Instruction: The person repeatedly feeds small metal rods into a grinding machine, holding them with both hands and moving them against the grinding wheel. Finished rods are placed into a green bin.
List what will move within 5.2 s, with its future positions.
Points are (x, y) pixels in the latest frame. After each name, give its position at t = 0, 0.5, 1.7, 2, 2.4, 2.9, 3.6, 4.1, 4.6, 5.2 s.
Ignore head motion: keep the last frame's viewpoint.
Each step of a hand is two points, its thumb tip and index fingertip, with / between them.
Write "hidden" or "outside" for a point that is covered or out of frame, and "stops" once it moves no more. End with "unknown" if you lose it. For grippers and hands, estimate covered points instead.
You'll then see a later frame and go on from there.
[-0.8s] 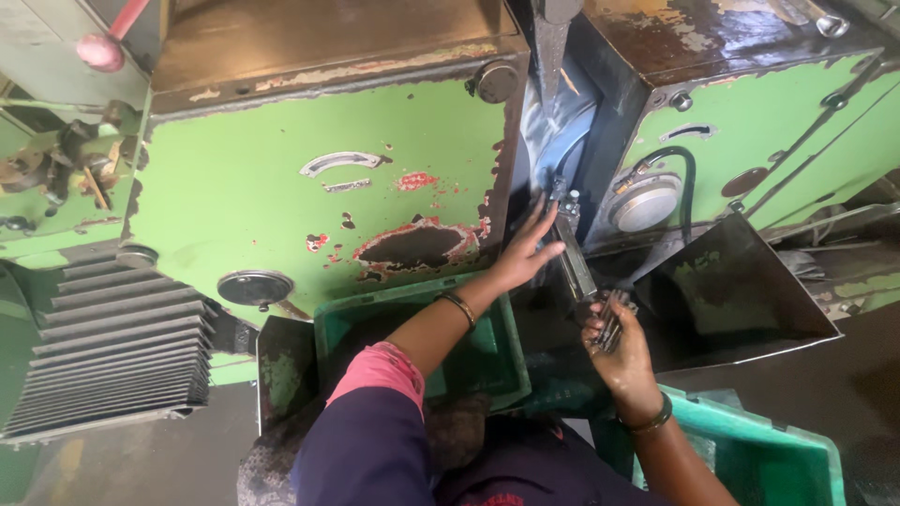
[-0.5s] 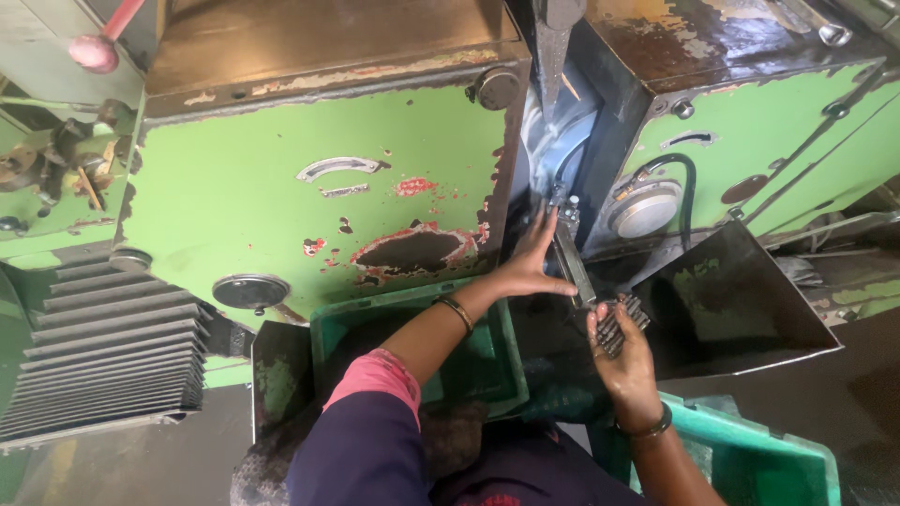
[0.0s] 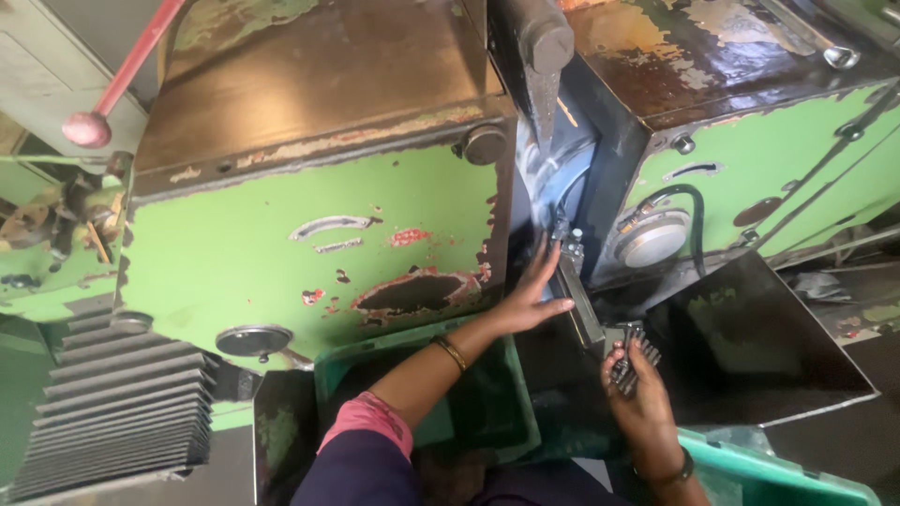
left hand: (571, 306)/(556, 241) (575, 317)/(556, 240) (575, 318)/(558, 243) (572, 304)/(558, 243) (578, 337)/(553, 240) (572, 296)/(557, 243) (575, 313)/(558, 242) (573, 303)/(559, 241) (572, 304)/(558, 244) (578, 336)/(556, 242)
right hand: (635, 343)/(627, 341) (610, 361)/(599, 353) (638, 347)/(628, 335) (630, 352)/(619, 330) (605, 349)/(596, 331) (613, 346)/(600, 330) (611, 349)/(602, 340) (602, 355)/(602, 359) (616, 348)/(608, 347) (635, 340)/(617, 333)

